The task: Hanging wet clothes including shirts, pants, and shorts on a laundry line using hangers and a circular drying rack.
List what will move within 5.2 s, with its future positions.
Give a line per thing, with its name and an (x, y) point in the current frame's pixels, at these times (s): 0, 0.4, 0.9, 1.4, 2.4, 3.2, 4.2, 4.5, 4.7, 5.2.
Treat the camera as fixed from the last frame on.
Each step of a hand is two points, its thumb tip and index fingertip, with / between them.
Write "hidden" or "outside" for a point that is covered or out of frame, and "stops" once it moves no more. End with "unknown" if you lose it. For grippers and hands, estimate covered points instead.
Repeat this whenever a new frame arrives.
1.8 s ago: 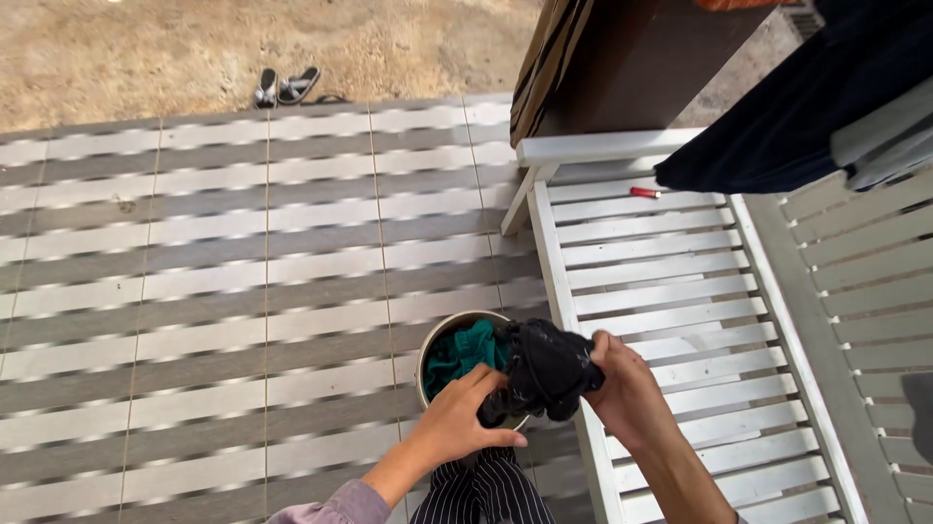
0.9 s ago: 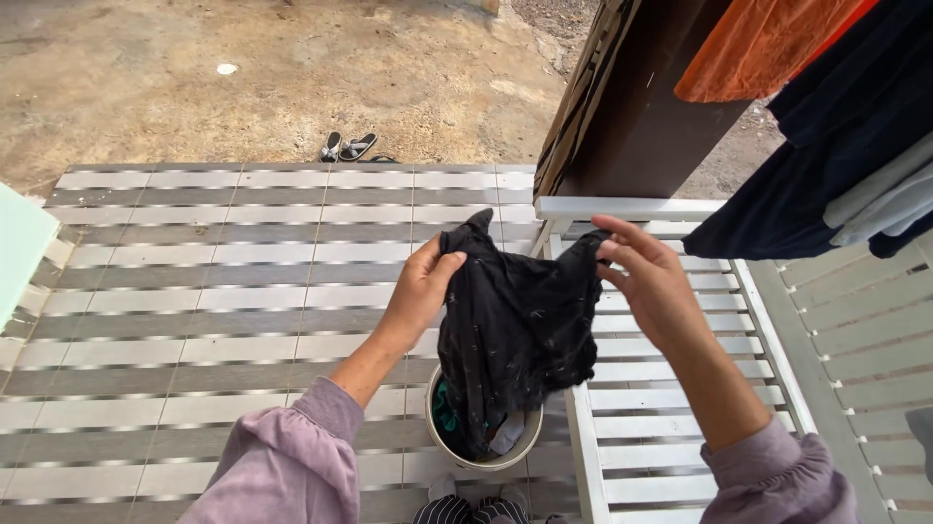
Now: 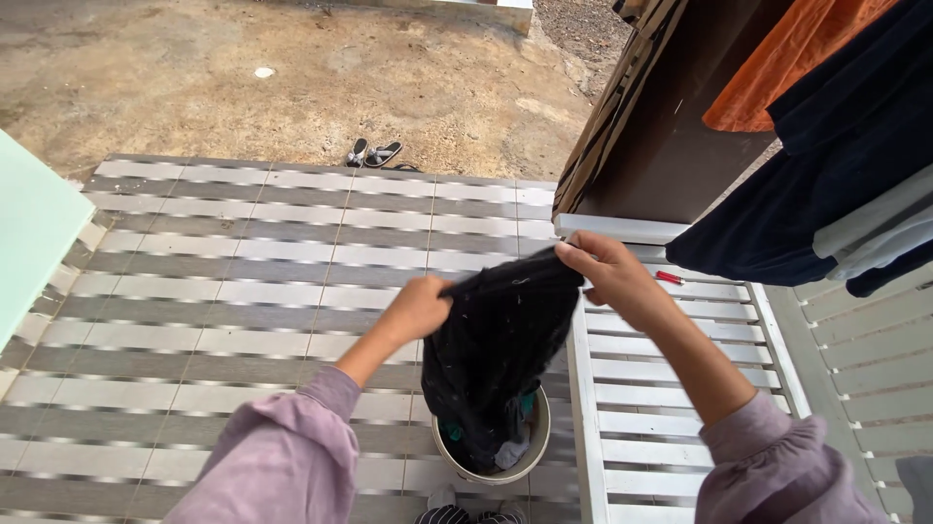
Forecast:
black patterned garment: (496, 342) (491, 335) (491, 345) (509, 366) (498, 362) (480, 379) (477, 379) (473, 376) (477, 382) (493, 374)
left hand: (447, 299)/(461, 291) (495, 253)/(509, 263) (433, 292)/(418, 286) (484, 318)/(483, 316) (497, 336)/(492, 319) (485, 310)/(496, 305) (485, 320)/(499, 320) (469, 307)/(483, 306) (488, 315)/(504, 310) (489, 325)/(476, 317)
right hand: (561, 246)/(562, 254) (542, 295)/(585, 256) (529, 276)/(522, 283) (571, 270)/(549, 284) (543, 286)/(535, 297) (512, 345)/(523, 326) (516, 343)/(507, 330) (517, 356)/(520, 332) (509, 347)/(515, 341) (528, 292)/(520, 300)

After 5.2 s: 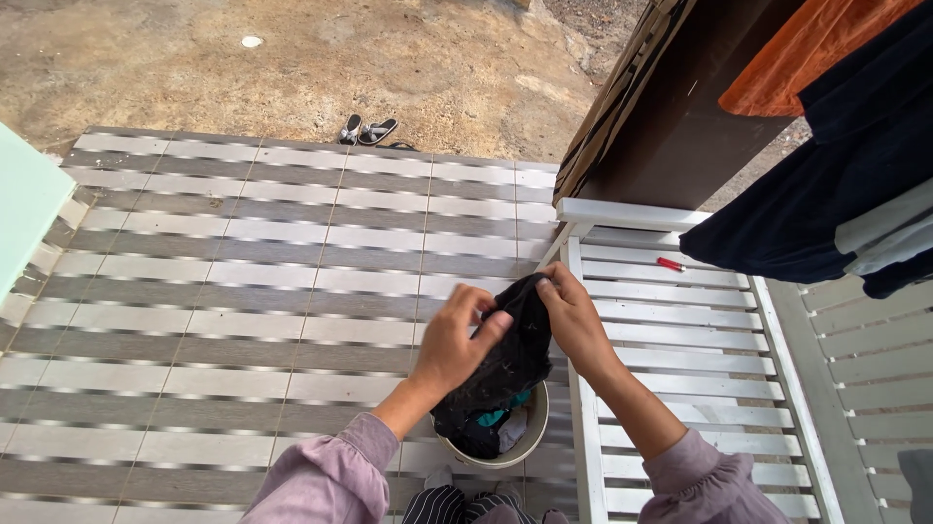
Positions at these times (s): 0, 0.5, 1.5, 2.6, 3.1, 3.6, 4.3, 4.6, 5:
black patterned garment: (503, 361) (493, 353) (495, 356) (526, 282) (497, 349) (532, 315) (572, 303) (534, 357) (521, 377)
left hand: (501, 312)/(487, 303) (480, 319)/(496, 313) (475, 308)/(480, 312) (487, 322)/(492, 310) (532, 276)/(537, 280) (521, 401)/(521, 394) (484, 326)/(482, 316) (492, 311)/(484, 324) (561, 312)/(571, 328)
right hand: (540, 279)/(531, 287) (544, 293)/(555, 266) (546, 287)/(539, 294) (599, 214)/(612, 218) (552, 323)/(549, 327) (572, 261)/(558, 271) (681, 234)/(688, 243) (622, 297)/(611, 307) (567, 384)/(570, 357)

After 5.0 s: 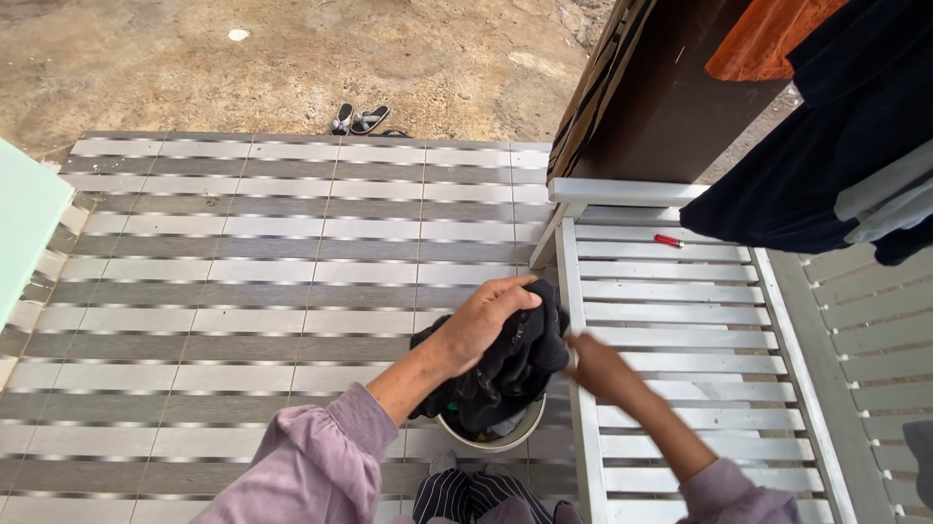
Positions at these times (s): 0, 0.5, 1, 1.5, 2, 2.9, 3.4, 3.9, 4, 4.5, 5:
black patterned garment: (507, 364) (518, 401) (529, 386) (503, 382) (517, 352) (517, 372) (496, 381) (491, 370) (500, 370) (491, 377) (494, 402)
left hand: (537, 298)/(547, 313) (523, 344)/(513, 338) (494, 350)/(499, 346) (516, 312)/(497, 296) (493, 319)/(486, 317) (506, 355)/(497, 340) (492, 299)/(483, 307) (467, 305)/(452, 300) (490, 329)/(476, 330) (495, 318)/(487, 322) (508, 302)/(498, 306)
right hand: (559, 368)/(562, 341) (556, 386)/(548, 389) (555, 362)/(567, 337) (525, 348)/(527, 334) (533, 310)/(549, 309) (516, 319)/(503, 321) (519, 330)/(539, 299) (525, 324)/(518, 326) (522, 320)/(516, 328) (517, 325)/(526, 316) (496, 342)/(505, 325)

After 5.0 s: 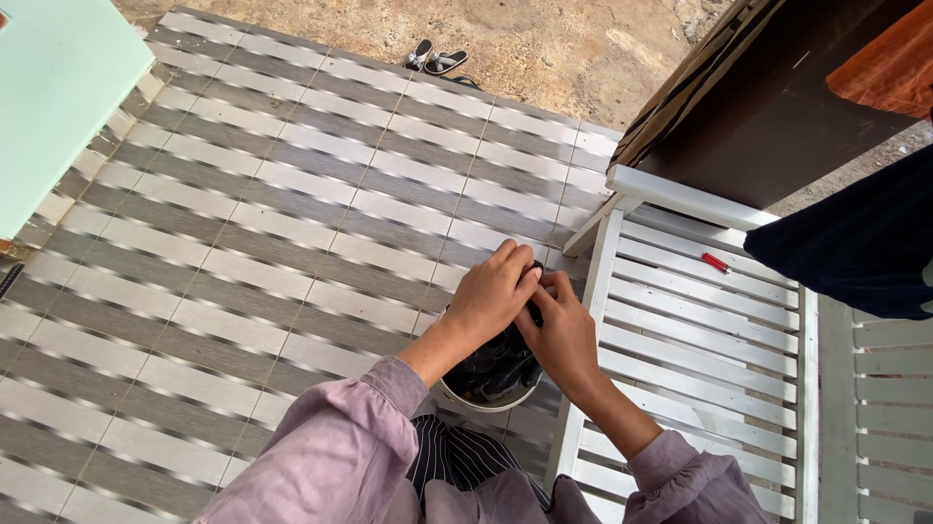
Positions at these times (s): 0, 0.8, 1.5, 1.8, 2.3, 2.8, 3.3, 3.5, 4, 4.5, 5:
black patterned garment: (493, 361) (494, 338) (492, 342) (510, 331) (497, 347) (500, 327) (497, 333) (494, 308) (486, 309) (487, 352) (490, 349)
left hand: (537, 270)/(525, 272) (519, 265)/(507, 273) (489, 272)/(483, 290) (505, 294)/(503, 279) (513, 276)/(507, 284) (470, 264)/(469, 257) (526, 281)/(527, 275) (519, 249)/(537, 246) (520, 232)/(539, 238) (518, 283)/(498, 249) (491, 291)/(498, 282)
right hand: (512, 306)/(526, 293) (551, 314)/(556, 298) (526, 318)/(533, 328) (541, 305)/(543, 321) (527, 297)/(550, 297) (549, 275)/(537, 289) (568, 277)/(553, 242) (538, 287)/(542, 255) (515, 301)/(526, 286) (520, 299)/(502, 289) (532, 292)/(535, 304)

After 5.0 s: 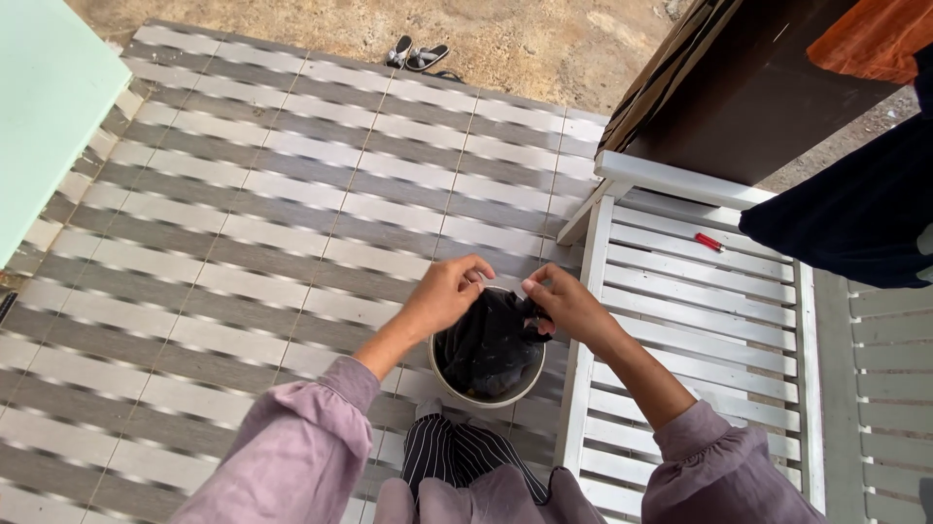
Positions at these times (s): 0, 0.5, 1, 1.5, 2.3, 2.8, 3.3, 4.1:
black patterned garment: (487, 344) (480, 355) (488, 348) (489, 353) (485, 332) (484, 341) (485, 371) (487, 355)
left hand: (483, 286)/(490, 277) (512, 269)/(518, 268) (503, 301)/(487, 303) (509, 301)/(495, 307) (482, 256)/(481, 271) (489, 281)/(487, 276) (508, 312)/(505, 319) (511, 324)/(497, 312)
right hand: (524, 284)/(529, 295) (498, 323)/(487, 335) (510, 296)/(491, 296) (514, 312)/(518, 307) (523, 290)/(533, 313) (513, 289)/(525, 312) (514, 337)/(520, 340) (556, 291)/(563, 286)

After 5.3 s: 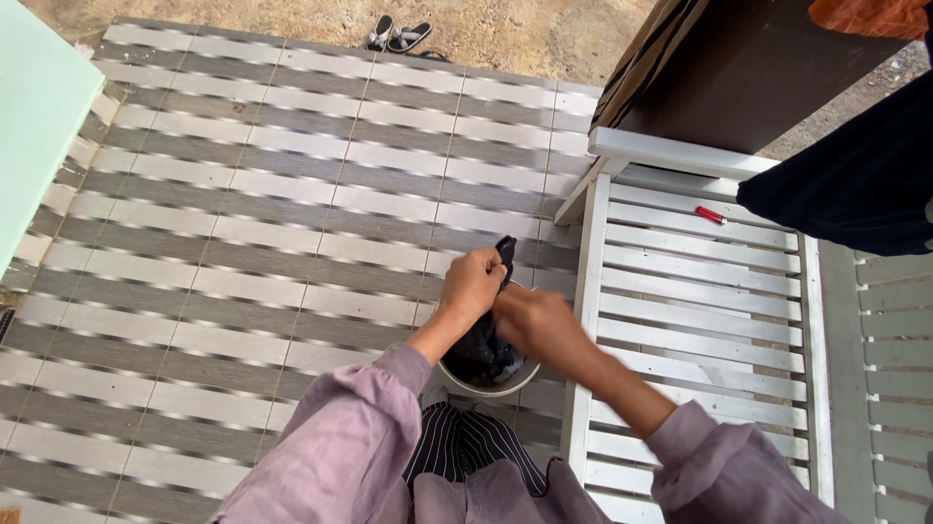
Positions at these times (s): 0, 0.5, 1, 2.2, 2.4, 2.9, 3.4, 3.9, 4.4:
black patterned garment: (480, 335) (480, 332) (447, 316) (481, 328) (490, 336) (474, 336) (475, 337) (493, 325) (500, 204)
left hand: (505, 270)/(501, 272) (482, 281)/(472, 274) (452, 296)/(443, 284) (519, 249)/(517, 241) (522, 286)/(513, 280) (486, 299)/(488, 304) (488, 284)/(480, 288) (539, 229)/(550, 218) (396, 161)/(411, 138)
right hand: (503, 315)/(499, 309) (506, 278)/(518, 281) (491, 270)/(490, 267) (527, 308)/(525, 307) (529, 270)/(525, 280) (537, 289)/(544, 292) (501, 272)/(509, 288) (528, 266)/(540, 230) (610, 153)/(621, 140)

